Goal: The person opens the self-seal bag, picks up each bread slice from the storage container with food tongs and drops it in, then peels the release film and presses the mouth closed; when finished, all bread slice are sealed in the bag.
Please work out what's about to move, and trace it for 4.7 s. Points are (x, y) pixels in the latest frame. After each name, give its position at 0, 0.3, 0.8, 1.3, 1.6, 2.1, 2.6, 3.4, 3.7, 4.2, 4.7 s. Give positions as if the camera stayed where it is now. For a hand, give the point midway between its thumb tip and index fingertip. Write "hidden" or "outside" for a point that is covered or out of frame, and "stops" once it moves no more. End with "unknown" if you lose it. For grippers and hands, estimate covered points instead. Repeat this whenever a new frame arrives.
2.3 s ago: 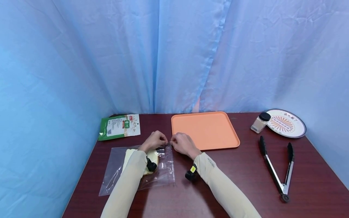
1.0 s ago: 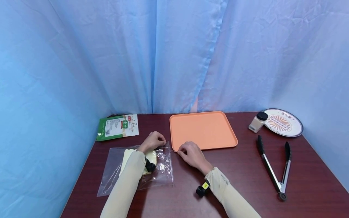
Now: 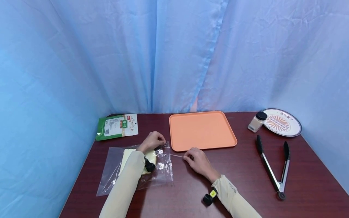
thin release film strip: (171, 159) (171, 158) (173, 160) (175, 164) (177, 166) (185, 171) (191, 173) (204, 161) (212, 157) (215, 153) (214, 157)
right hand: (187, 157) (189, 158) (194, 160) (199, 163) (202, 165) (209, 166) (216, 163) (230, 159) (237, 155) stops

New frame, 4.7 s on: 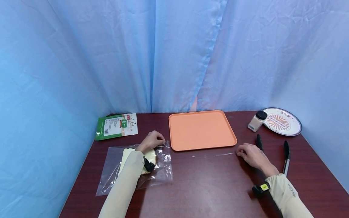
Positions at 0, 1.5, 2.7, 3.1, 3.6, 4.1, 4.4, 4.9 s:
clear self-seal bag with bread slices: (137, 167) (137, 167) (136, 168) (138, 169) (138, 173) (140, 178) stops
left hand: (168, 142) (160, 138) (154, 152) (150, 153) (140, 161) (139, 171) (140, 174) (137, 169)
right hand: (240, 153) (216, 154) (160, 195) (164, 188) (167, 172) (165, 162) (165, 161) (166, 159)

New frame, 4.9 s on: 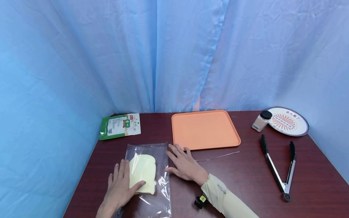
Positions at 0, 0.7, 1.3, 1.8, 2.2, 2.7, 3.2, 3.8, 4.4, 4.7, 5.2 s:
clear self-seal bag with bread slices: (144, 180) (144, 180) (144, 180) (144, 179) (143, 174) (137, 160) (138, 156) (139, 154) (138, 151) (140, 152) (139, 154)
left hand: (139, 169) (129, 154) (131, 156) (130, 156) (126, 151) (117, 145) (111, 149) (113, 149) (112, 146) (116, 147) (111, 151)
right hand: (169, 159) (172, 153) (168, 152) (167, 154) (164, 149) (159, 146) (162, 144) (162, 140) (163, 138) (163, 138) (165, 144)

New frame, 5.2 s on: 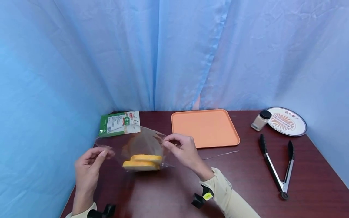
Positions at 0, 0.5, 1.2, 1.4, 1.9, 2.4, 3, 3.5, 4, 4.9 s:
clear self-seal bag with bread slices: (139, 153) (137, 182) (149, 176) stops
left hand: (111, 150) (108, 165) (134, 151) (135, 150) (137, 145) (136, 146) (134, 144) (134, 142) (133, 142) (134, 146)
right hand: (166, 142) (170, 161) (173, 150) (172, 148) (170, 143) (172, 144) (172, 140) (172, 139) (173, 140) (174, 142)

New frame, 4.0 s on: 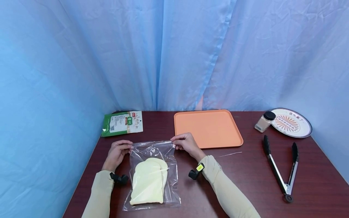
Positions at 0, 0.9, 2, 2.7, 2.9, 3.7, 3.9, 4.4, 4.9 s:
left hand: (135, 142) (137, 146) (137, 147) (141, 146) (140, 147) (136, 145) stops

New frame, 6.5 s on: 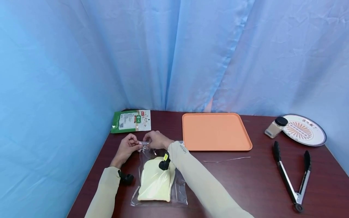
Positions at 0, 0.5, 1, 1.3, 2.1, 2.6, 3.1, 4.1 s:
clear self-seal bag with bread slices: (160, 173) (160, 174) (160, 173) (160, 173) (160, 173) (159, 172) (158, 170) (157, 165)
left hand: (143, 143) (144, 142) (143, 142) (143, 143) (142, 143) (142, 142) (141, 141) (142, 135)
right hand: (149, 145) (155, 143) (162, 142) (166, 141) (177, 139) (179, 138) (178, 138) (186, 132)

